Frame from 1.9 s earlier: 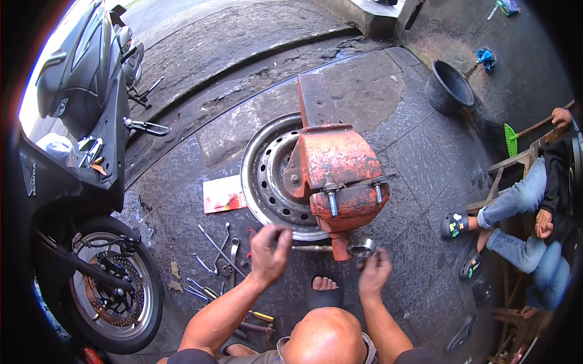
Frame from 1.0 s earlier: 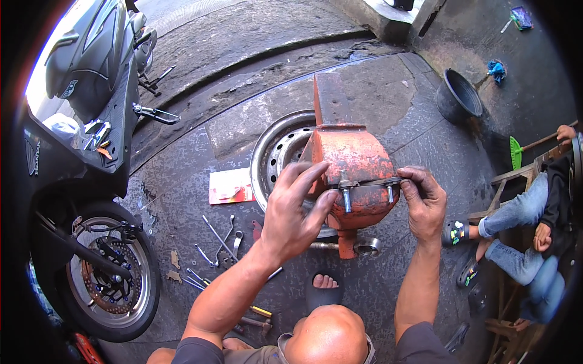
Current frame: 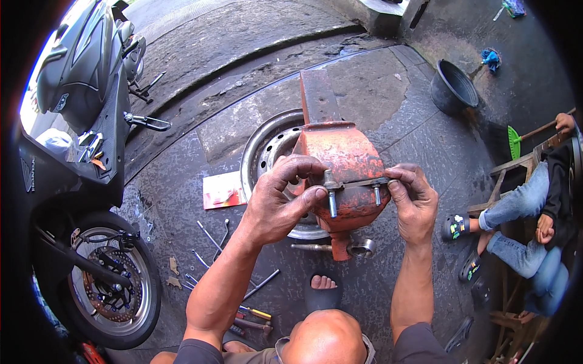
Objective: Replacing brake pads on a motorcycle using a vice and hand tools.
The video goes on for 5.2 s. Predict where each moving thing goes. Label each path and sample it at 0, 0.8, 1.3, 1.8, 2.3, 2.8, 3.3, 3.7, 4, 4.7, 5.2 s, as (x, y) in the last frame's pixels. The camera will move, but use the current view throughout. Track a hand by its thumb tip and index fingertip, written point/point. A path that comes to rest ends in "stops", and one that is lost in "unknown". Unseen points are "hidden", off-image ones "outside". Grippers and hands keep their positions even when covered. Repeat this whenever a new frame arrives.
metal caliper bracket with two pins: (356, 184) (355, 183) (354, 183) (357, 182) (359, 183) (360, 184) (365, 183) (365, 183) (364, 184) (368, 182) (374, 182)
chrome ratchet wrench: (333, 248) (333, 248) (333, 248) (333, 248) (333, 248) (333, 248) (331, 246) (321, 252) (344, 258) (362, 246) (327, 255)
left hand: (323, 194)/(321, 169) (321, 189)/(319, 161) (320, 187)/(322, 163) (319, 189)/(322, 165) (322, 189)/(322, 165) (323, 189)/(326, 164) (326, 189)/(330, 165) (327, 190)/(332, 166) stops
right hand: (390, 181)/(388, 170) (394, 180)/(391, 166) (393, 180)/(390, 171) (398, 177)/(395, 169) (398, 177)/(396, 170) (399, 177)/(396, 169) (386, 228)/(382, 219) (377, 222)/(369, 225) (359, 224)/(343, 228) (331, 245)/(313, 245) (325, 276)/(310, 250)

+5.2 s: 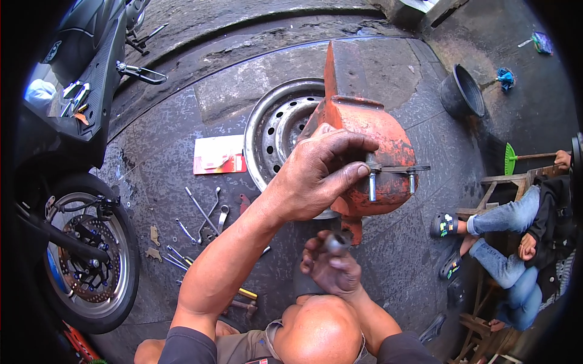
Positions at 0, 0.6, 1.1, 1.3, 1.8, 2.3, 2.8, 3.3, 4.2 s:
metal caliper bracket with two pins: (394, 169) (397, 169) (396, 169) (391, 169) (391, 169) (405, 142) (403, 146) stops
left hand: (363, 170)/(370, 147) (363, 173)/(372, 149) (362, 172)/(371, 149) (359, 172)/(367, 148) (362, 171)/(366, 146) (365, 166)/(383, 145) (367, 166)/(386, 137) (368, 168)/(382, 136) (363, 168)/(380, 154)
right hand: (333, 261)/(317, 231) (369, 234)/(331, 233) (358, 234)/(326, 239) (362, 243)/(345, 258) (433, 171)/(426, 162) (445, 165)/(442, 152) (434, 166)/(430, 154) (434, 164)/(427, 154) (433, 173)/(431, 156)

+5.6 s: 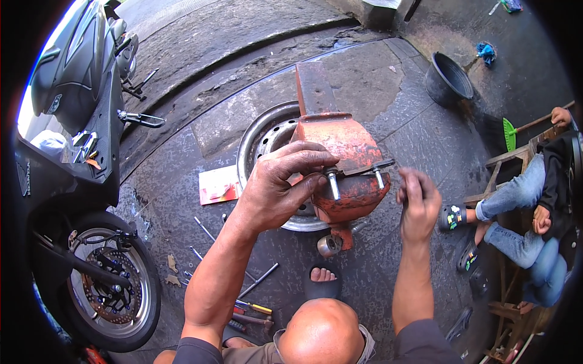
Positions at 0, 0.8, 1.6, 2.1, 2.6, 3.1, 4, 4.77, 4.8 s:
chrome ratchet wrench: (331, 244) (342, 242) (339, 243) (340, 242) (350, 237) (332, 236) (337, 239) (342, 241) (343, 239)
left hand: (320, 181)/(335, 160) (325, 184)/(337, 165) (324, 187)/(329, 165) (320, 185)/(326, 166) (320, 186)/(327, 168) (321, 186)/(326, 167) (290, 229)/(288, 221) (306, 247)/(299, 250) (309, 247)/(302, 248)
right hand: (400, 182)/(393, 175) (336, 230)/(349, 217) (341, 230)/(348, 216) (337, 228)/(347, 216) (322, 235)/(325, 229) (301, 236)/(297, 231) (303, 239)/(297, 233) (380, 219)/(381, 218) (385, 216)/(386, 216)

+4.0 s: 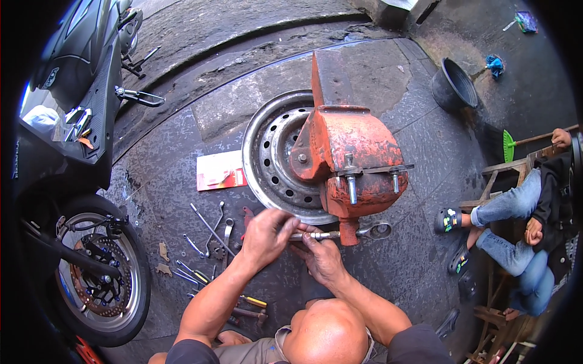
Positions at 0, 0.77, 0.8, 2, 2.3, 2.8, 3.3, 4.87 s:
chrome ratchet wrench: (340, 234) (343, 237) (345, 236) (360, 232) (360, 231) stops
left hand: (295, 222)/(292, 213) (308, 241)/(300, 243) (311, 241)/(303, 242) (324, 237)/(318, 234) (321, 237)/(314, 236) (317, 243)/(311, 234) (318, 239)/(306, 236) (262, 141)/(254, 140)
right hand: (306, 233)/(299, 226) (385, 217)/(385, 216) (391, 215)/(390, 214) (411, 210)/(408, 213) (425, 192)/(418, 193) (442, 197)/(419, 214) (436, 199)/(423, 209) (444, 221)/(446, 210)

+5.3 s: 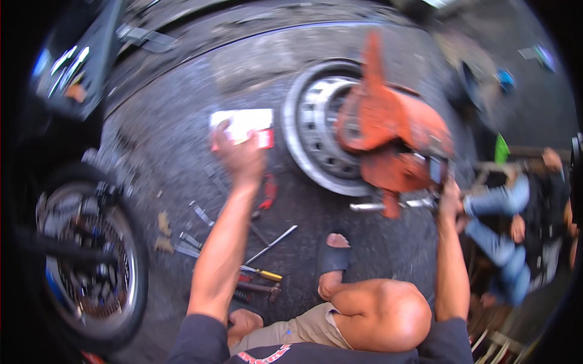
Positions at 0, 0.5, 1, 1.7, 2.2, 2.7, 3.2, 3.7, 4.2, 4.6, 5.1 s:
T-handle socket wrench: (255, 229) (246, 218) (267, 208) (413, 239) (417, 228) (418, 230) (400, 241) (387, 250) (374, 252) (367, 254) (361, 251)
left hand: (253, 131)/(232, 121) (223, 164)/(223, 170) (207, 116)/(238, 125) (312, 122)/(301, 113) (287, 123)/(276, 116) (286, 115)/(273, 108) (298, 94)/(284, 97) (296, 96)/(282, 98) (293, 97)/(278, 99) stops
right hand: (450, 174)/(440, 175) (315, 246)/(311, 244) (297, 254)/(295, 220) (414, 297)/(411, 287) (408, 297)/(405, 284) (403, 288)/(404, 276) (401, 281)/(391, 295) (394, 282)/(384, 295) (387, 282)/(379, 297) (383, 281)/(377, 296) (380, 278)/(374, 292)

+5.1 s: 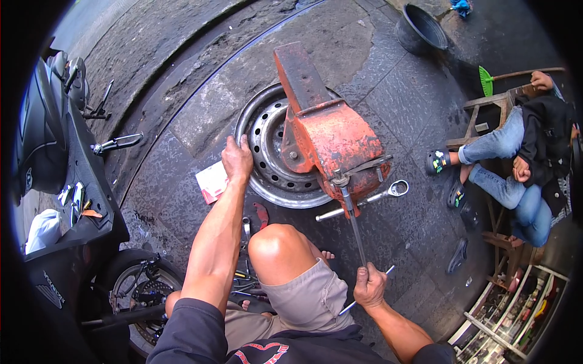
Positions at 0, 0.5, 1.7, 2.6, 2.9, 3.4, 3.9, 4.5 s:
T-handle socket wrench: (356, 236) (349, 236) (388, 230) (389, 220) (389, 219) (388, 216) (388, 215) (382, 220)
right hand: (359, 266)/(363, 276) (355, 265)/(359, 274) (391, 262)/(391, 272) (395, 257)/(398, 268) (395, 257)/(398, 268) (391, 249)/(395, 259) (388, 246)/(393, 258) (380, 245)/(385, 258)

